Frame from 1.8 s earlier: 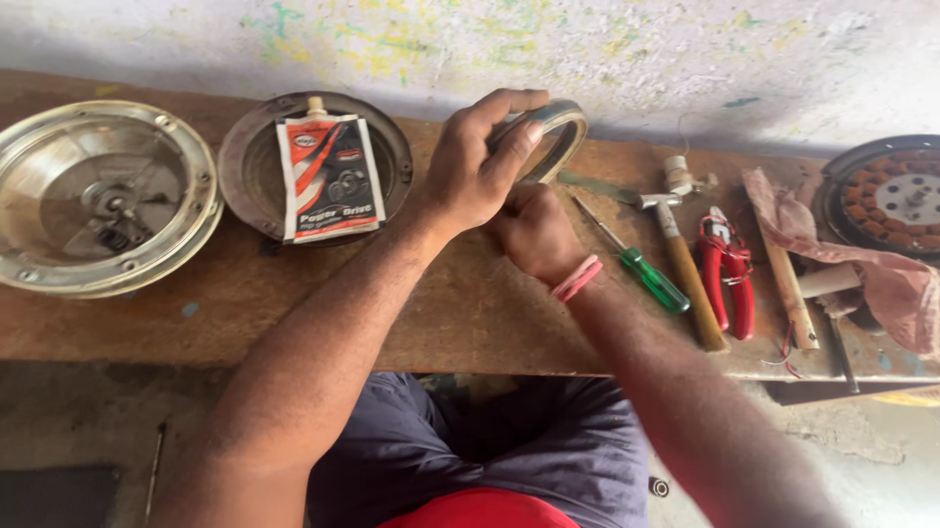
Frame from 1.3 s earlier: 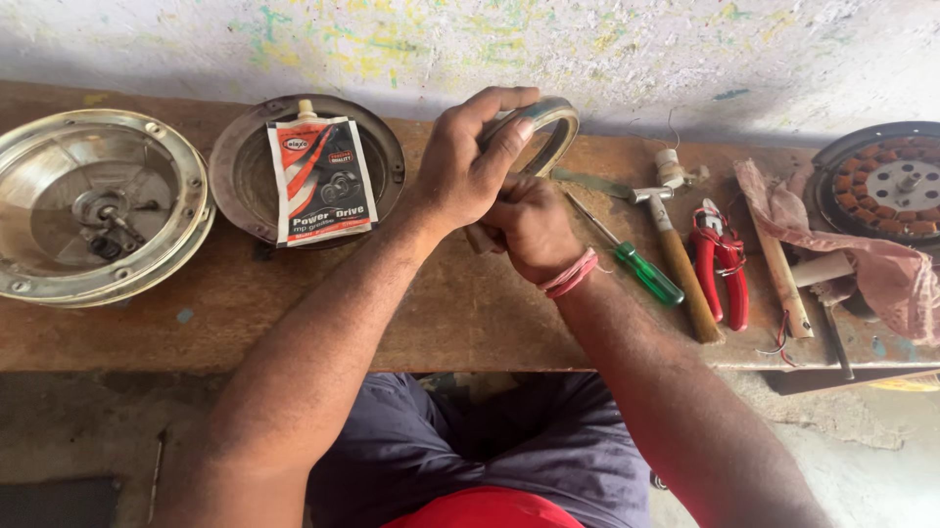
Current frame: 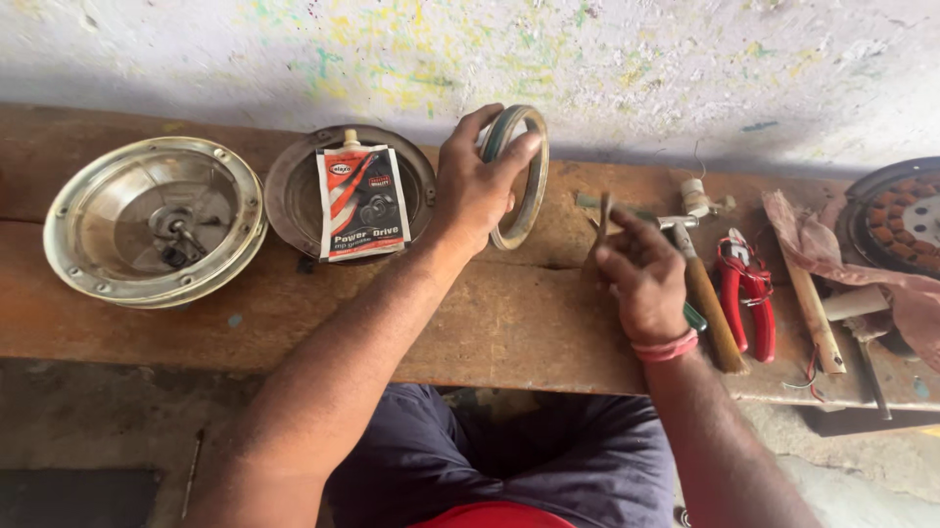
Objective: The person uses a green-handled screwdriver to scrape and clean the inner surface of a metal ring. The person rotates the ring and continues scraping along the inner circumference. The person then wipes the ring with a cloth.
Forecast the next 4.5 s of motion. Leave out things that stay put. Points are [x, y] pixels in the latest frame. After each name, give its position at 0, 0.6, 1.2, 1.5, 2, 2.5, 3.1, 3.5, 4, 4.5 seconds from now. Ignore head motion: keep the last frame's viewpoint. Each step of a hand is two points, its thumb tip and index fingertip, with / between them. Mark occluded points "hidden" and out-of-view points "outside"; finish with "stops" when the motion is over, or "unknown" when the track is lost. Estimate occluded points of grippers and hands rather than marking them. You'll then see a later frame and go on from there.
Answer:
metal ring: [515, 176] [504, 237] [515, 247] [515, 247] [515, 247] [515, 247] [530, 255] [536, 259] [543, 261] [545, 261]
folded brown sandpaper piece: [599, 235] [602, 248] [598, 255] [578, 224] [568, 270] [559, 265] [591, 234] [596, 235] [597, 236] [605, 249]
left hand: [527, 136]/[507, 105] [467, 215]/[448, 191] [529, 224]/[516, 219] [542, 250]/[538, 249] [552, 282]/[537, 277] [554, 263]/[549, 260] [523, 211]/[535, 189] [528, 210]/[534, 197] stops
right hand: [607, 246]/[610, 212] [602, 260]/[604, 260] [605, 265]/[604, 256] [612, 251]/[607, 241] [559, 280]/[571, 276] [555, 280]/[566, 260] [588, 238]/[597, 238] [593, 236]/[602, 244] [595, 228]/[604, 238] [605, 238]/[608, 248]

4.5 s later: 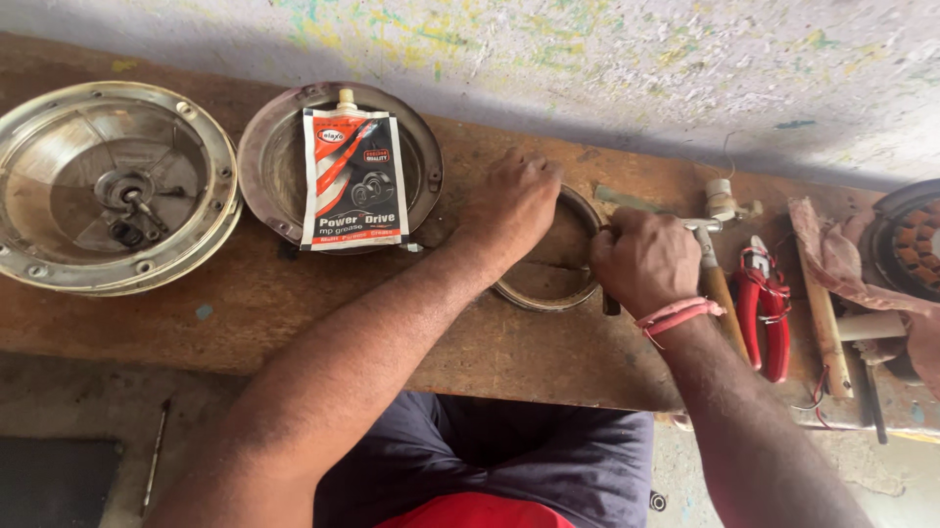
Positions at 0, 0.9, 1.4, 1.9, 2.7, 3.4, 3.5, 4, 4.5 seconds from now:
folded brown sandpaper piece: [608, 238] [584, 203] hidden hidden [572, 190] [571, 192] hidden hidden hidden
right hand: [609, 226]/[611, 237] [589, 201]/[593, 207] [594, 215]/[600, 222] [597, 208]/[603, 222] [577, 180]/[580, 193] [576, 187]/[583, 194] [596, 224]/[603, 229] [593, 212]/[595, 219] [590, 202]/[597, 214]

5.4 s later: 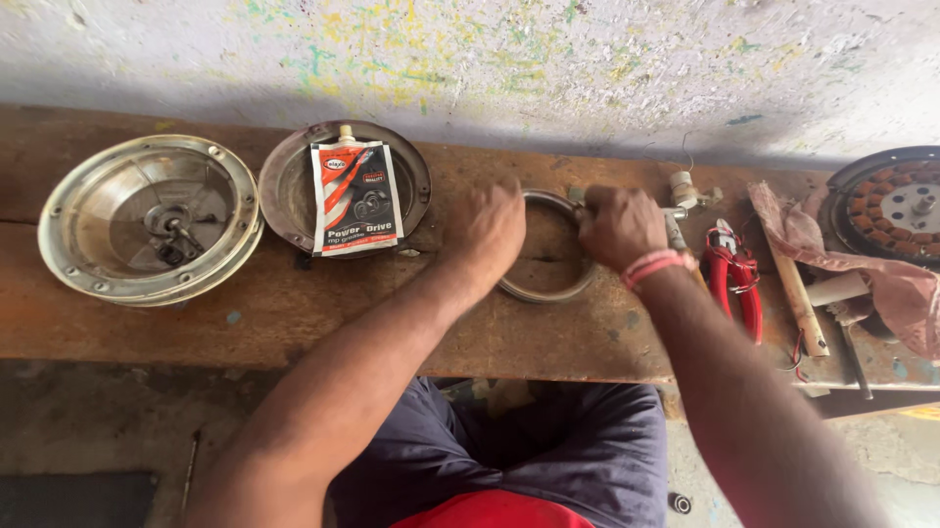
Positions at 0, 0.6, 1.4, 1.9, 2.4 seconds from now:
folded brown sandpaper piece: [582, 214] [564, 205] [596, 235] [595, 232] [590, 227]
left hand: [507, 204]/[499, 201] [508, 216]/[500, 196] [517, 224]/[509, 202] stops
right hand: [581, 210]/[584, 214] [565, 206]/[574, 209] [588, 228]/[595, 232] [589, 224]/[599, 227] [583, 223]/[594, 224]

